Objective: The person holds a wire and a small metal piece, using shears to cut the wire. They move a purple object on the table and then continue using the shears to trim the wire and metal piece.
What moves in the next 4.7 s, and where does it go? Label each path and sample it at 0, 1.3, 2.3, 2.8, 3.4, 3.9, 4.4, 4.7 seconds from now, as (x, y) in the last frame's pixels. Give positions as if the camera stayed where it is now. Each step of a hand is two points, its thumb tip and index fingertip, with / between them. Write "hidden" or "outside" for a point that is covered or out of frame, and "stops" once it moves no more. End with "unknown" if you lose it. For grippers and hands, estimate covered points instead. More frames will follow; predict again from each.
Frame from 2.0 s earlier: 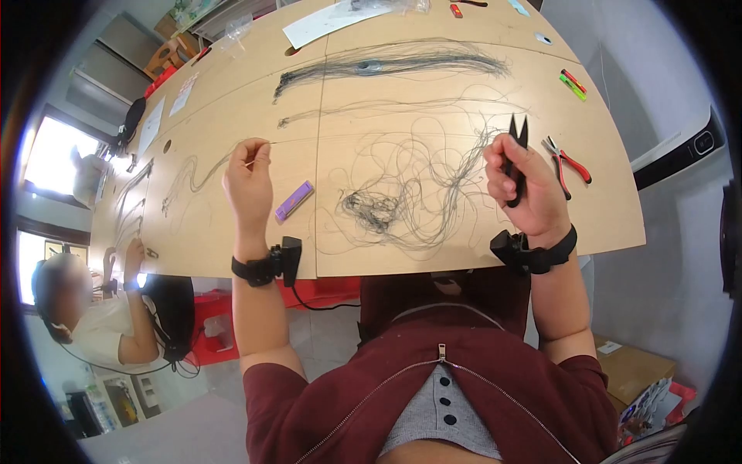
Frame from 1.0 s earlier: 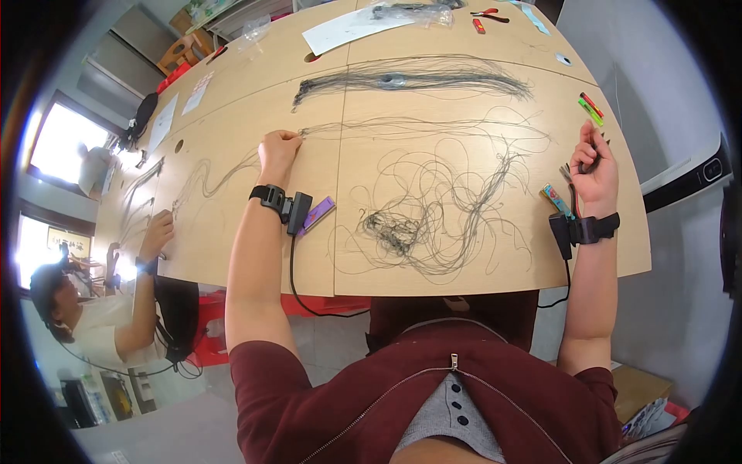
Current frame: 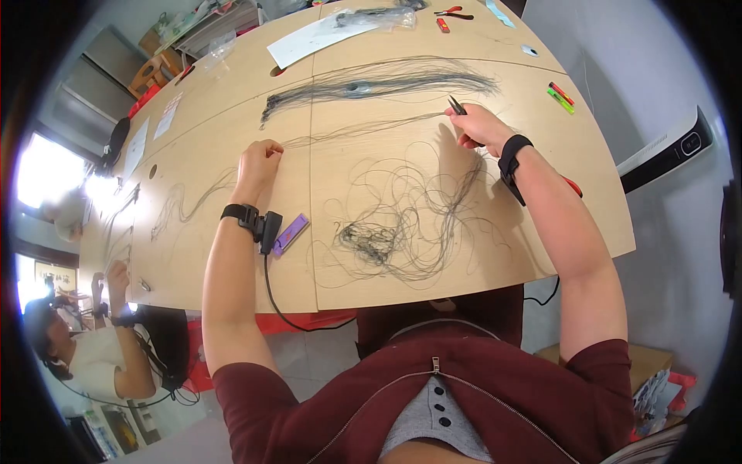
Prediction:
black thread shears: (463, 116) (484, 243) (492, 250) (489, 253) (482, 233) (398, 52) (367, 20) (415, 70)
thin wire with metal hook: hidden hidden hidden hidden (404, 223) (364, 145) (350, 129) (368, 146)
left hand: (276, 154)/(277, 150) (334, 229)/(335, 220) (337, 231)/(336, 224) (337, 232)/(333, 224) (335, 230)/(332, 226) (328, 232)/(328, 224) (328, 231)/(324, 226) (317, 231)/(314, 226)
right hand: (453, 115)/(448, 116) (476, 253)/(462, 245) (483, 262)/(469, 251) (479, 267)/(467, 255) (494, 251)/(470, 219) (411, 63)/(401, 59) (396, 22)/(386, 19) (438, 72)/(427, 65)

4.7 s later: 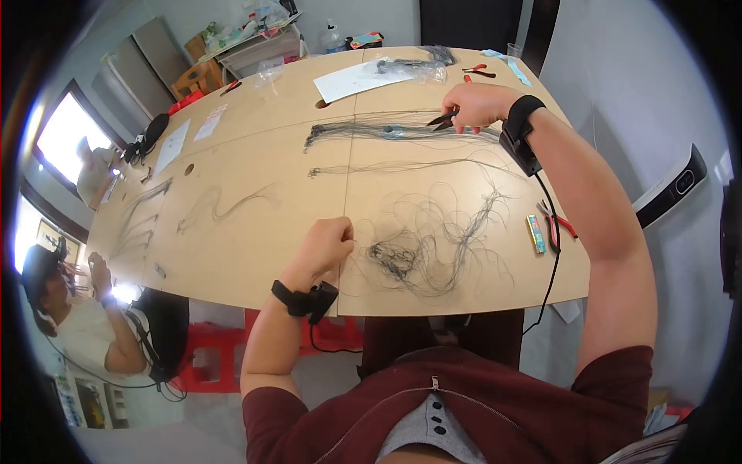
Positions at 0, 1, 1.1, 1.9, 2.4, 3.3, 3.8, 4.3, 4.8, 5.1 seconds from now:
black thread shears: (446, 119) (423, 198) (420, 202) (440, 216) (446, 225) (445, 227) (449, 226) (441, 249) (439, 255) (442, 257)
thin wire with metal hook: (403, 176) (392, 218) (391, 220) (411, 229) (417, 241) (418, 245) (417, 241) (414, 238) (413, 242) (415, 245)
left hand: (349, 242)/(347, 238) (381, 225)/(376, 215) (384, 227)/(379, 216) (404, 232)/(402, 224) (411, 240)/(399, 220) (412, 249)/(401, 229) (409, 244)/(407, 238) (404, 241)/(397, 236) (411, 247)/(396, 229) (413, 249)/(409, 227)
right hand: (463, 123)/(455, 117) (407, 213)/(402, 214) (405, 219)/(401, 220) (420, 230)/(416, 233) (424, 242)/(416, 236) (426, 244)/(422, 242) (428, 238)/(423, 238) (436, 261)/(427, 240) (436, 264)/(428, 250) (437, 262)/(424, 257)

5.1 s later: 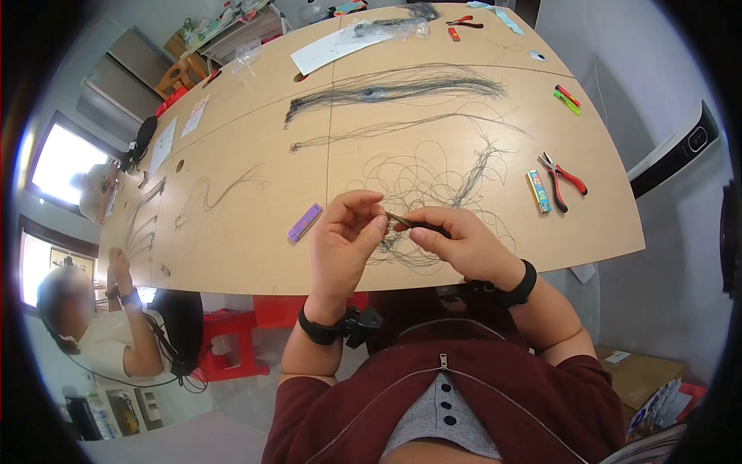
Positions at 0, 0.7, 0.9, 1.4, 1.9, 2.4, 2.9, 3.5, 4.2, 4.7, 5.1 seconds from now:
black thread shears: (420, 226) (421, 239) (422, 238) (422, 242) (420, 242) (420, 245) (419, 244) (418, 243) (444, 214) (428, 221) (428, 221)
thin wire with metal hook: (386, 216) (397, 226) (397, 225) (395, 227) (392, 227) (392, 230) (391, 229) (392, 229) (394, 220) (397, 228) (403, 230)
left hand: (384, 221)/(377, 196) (390, 228)/(394, 216) (390, 227)/(393, 218) (391, 232)/(392, 227) (389, 229)/(391, 227) (390, 235)/(391, 231) (390, 235)/(391, 232) (391, 236)/(392, 234) (385, 225)/(389, 217) (392, 232)/(379, 206) (402, 234)/(390, 205)
right hand: (413, 234)/(401, 227) (424, 233)/(403, 248) (427, 233)/(404, 249) (427, 234)/(406, 254) (422, 236)/(401, 254) (421, 237)/(401, 256) (420, 235)/(400, 254) (421, 233)/(400, 253) (444, 202)/(421, 213) (403, 234)/(398, 227) (408, 229)/(407, 226)

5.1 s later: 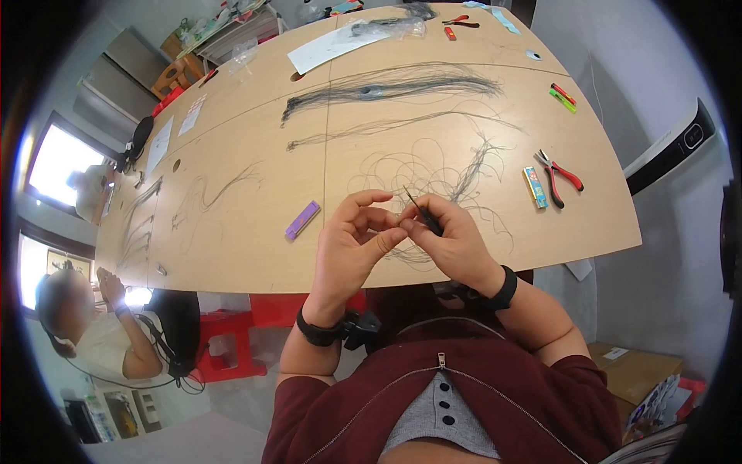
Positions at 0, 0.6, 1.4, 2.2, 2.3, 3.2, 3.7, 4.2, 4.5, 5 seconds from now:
black thread shears: (427, 216) (431, 206) (434, 205) (419, 212) (413, 207) (535, 101) (516, 137) (488, 187) (465, 224) (457, 225)
thin wire with metal hook: (402, 225) (406, 215) (391, 215) (391, 219) (387, 219) (400, 119) (389, 120) hidden hidden hidden
left hand: (401, 228)/(389, 200) (402, 227)/(402, 209) (368, 217)/(365, 212) (386, 221)/(381, 217) (376, 218)/(370, 218) (284, 148)/(283, 151) (290, 147)/(288, 148) (338, 211)/(341, 198) (355, 237)/(356, 227) (367, 228)/(366, 225)
right hand: (407, 223)/(406, 221) (409, 215)/(409, 215) (413, 213)/(412, 216) (399, 224)/(400, 227) (398, 225)/(397, 228) (526, 88)/(523, 91) (520, 91)/(510, 89) (459, 203)/(449, 201) (456, 234)/(446, 233) (448, 236)/(438, 234)

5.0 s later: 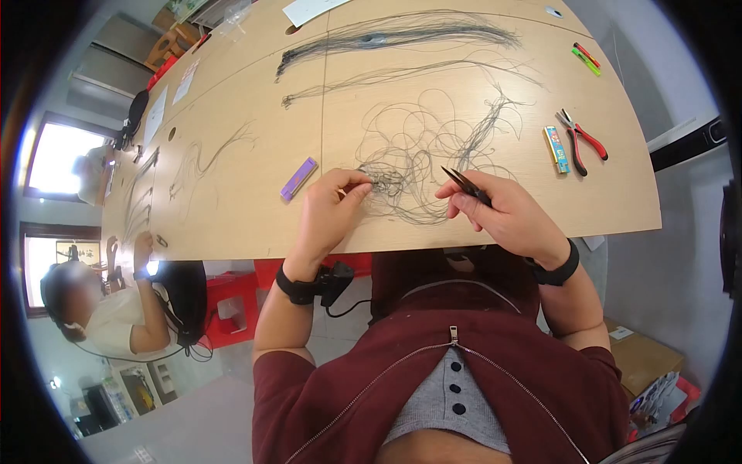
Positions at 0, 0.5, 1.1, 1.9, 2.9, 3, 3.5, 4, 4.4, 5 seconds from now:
black thread shears: (470, 188) (413, 163) (406, 156) (418, 140) (402, 150) (404, 148) (431, 122) (521, 114) (466, 167) (478, 159)
thin wire with metal hook: (376, 184) (377, 178) (369, 175) (379, 168) (364, 161) (349, 152) (239, 133) (432, 142) (429, 179) (437, 177)
tangled bunch of thin wires: (408, 177) (391, 189) (387, 188) (391, 185) (383, 185) (383, 185) (419, 155) stops
left hand: (367, 187)/(366, 184) (368, 181)/(368, 180) (357, 179)/(359, 175) (371, 181)/(367, 172) (345, 163)/(346, 163) (311, 152)/(316, 151) (55, 210)/(56, 193) (375, 166)/(358, 148) (417, 183)/(406, 164) (419, 187)/(410, 162)
right hand: (459, 201)/(448, 198) (398, 179)/(401, 178) (395, 175)/(401, 171) (394, 154)/(395, 151) (382, 172)/(386, 170) (384, 169)/(388, 168) (412, 134)/(416, 137) (504, 127)/(495, 112) (444, 182)/(437, 175) (452, 173)/(449, 171)

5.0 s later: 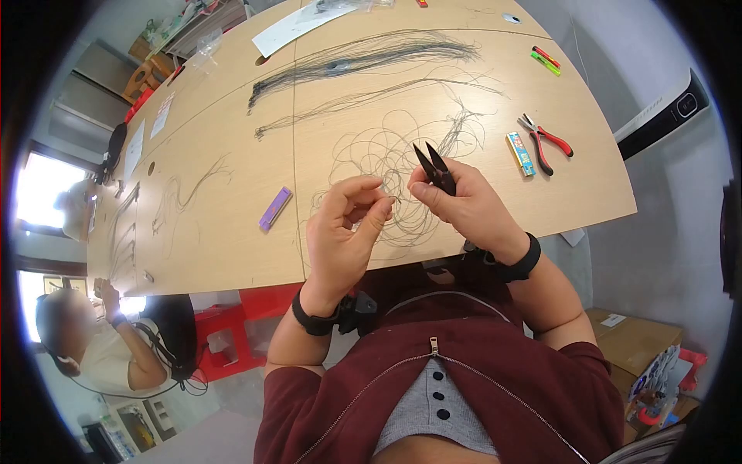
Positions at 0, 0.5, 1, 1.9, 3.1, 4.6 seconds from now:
black thread shears: (438, 173) (425, 183) (438, 169) (413, 210) (418, 210) (414, 218)
thin wire with metal hook: (401, 195) (398, 202) (399, 194) (379, 205) stops
left hand: (385, 205)/(375, 183) (391, 211)/(391, 199) (379, 208)/(376, 200) (371, 209)/(353, 191) (372, 212)/(360, 191) (375, 214)/(355, 187)
right hand: (414, 189)/(413, 188) (402, 199)/(405, 199) (415, 181)/(413, 184) (407, 227)/(401, 206) (409, 225)/(404, 209) (402, 232)/(402, 209)

